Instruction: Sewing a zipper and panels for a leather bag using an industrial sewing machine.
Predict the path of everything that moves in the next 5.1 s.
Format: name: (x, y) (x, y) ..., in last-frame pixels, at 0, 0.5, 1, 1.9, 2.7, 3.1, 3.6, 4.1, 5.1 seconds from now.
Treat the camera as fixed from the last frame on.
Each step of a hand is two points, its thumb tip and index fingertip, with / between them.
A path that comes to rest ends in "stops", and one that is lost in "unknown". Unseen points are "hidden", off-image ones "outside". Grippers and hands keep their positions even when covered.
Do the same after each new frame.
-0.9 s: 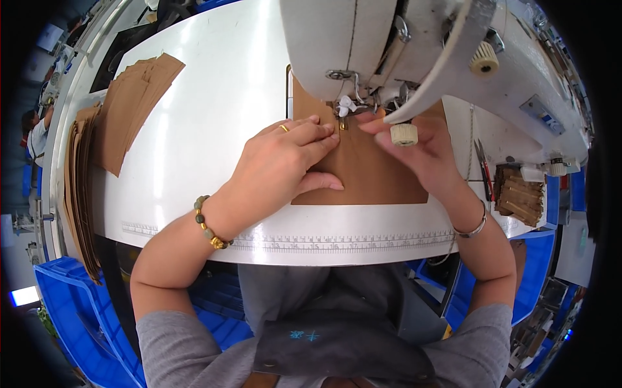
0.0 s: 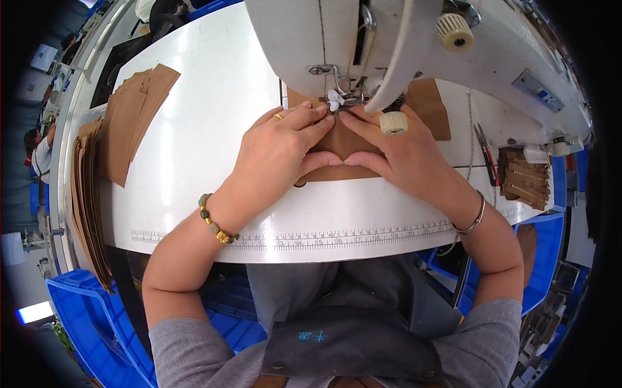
brown fabric panel with zipper: (355, 126) (354, 124) (355, 122) (385, 154) (384, 152) (385, 154) (385, 155) (384, 148) (388, 146)
left hand: (332, 159)/(329, 116) (334, 157)/(330, 116) (334, 157)/(326, 118) (335, 181)/(326, 127) (341, 182)/(325, 129) (346, 182)/(325, 130) (347, 180)/(328, 128) (343, 170)/(326, 122) (343, 169)/(325, 122)
right hand: (350, 162)/(353, 125) (350, 160)/(358, 129) (361, 145)/(367, 116) (355, 229)/(359, 192) (352, 164)/(352, 134) (351, 162)/(353, 136) (353, 157)/(356, 135) (351, 150)/(358, 133) (400, 79)/(391, 75)

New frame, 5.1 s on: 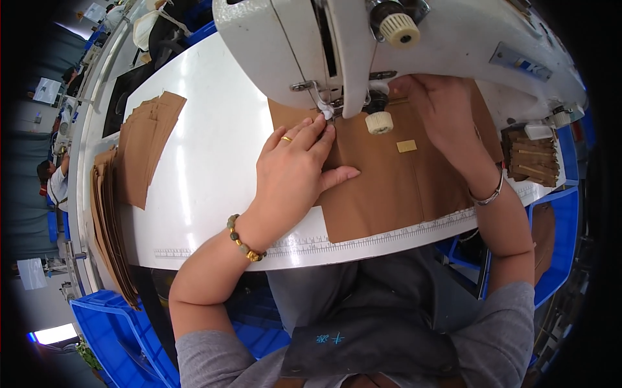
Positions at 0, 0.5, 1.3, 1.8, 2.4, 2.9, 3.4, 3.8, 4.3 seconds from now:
brown fabric panel with zipper: (389, 145) (386, 143) (394, 133) (391, 134) (376, 227) (370, 226) (370, 222) (370, 223) (369, 215)
red-handled thread snips: hidden hidden hidden hidden (491, 134) (499, 146) (344, 169) (351, 147) (512, 181)
left hand: (350, 173)/(327, 130) (351, 170)/(328, 126) (328, 166)/(329, 136) (301, 236)/(302, 203) (307, 288)/(326, 269) (338, 290)/(328, 263) (324, 269)/(331, 263) (322, 272)/(329, 268) (308, 270)/(311, 264)
right hand: (390, 79)/(382, 76) (374, 149)/(402, 137) (258, 191)/(276, 123) (265, 255)/(234, 199) (497, 141)/(498, 125) (512, 157)/(508, 145) (361, 174)/(369, 163) (371, 153)/(377, 142) (508, 186)/(521, 173)

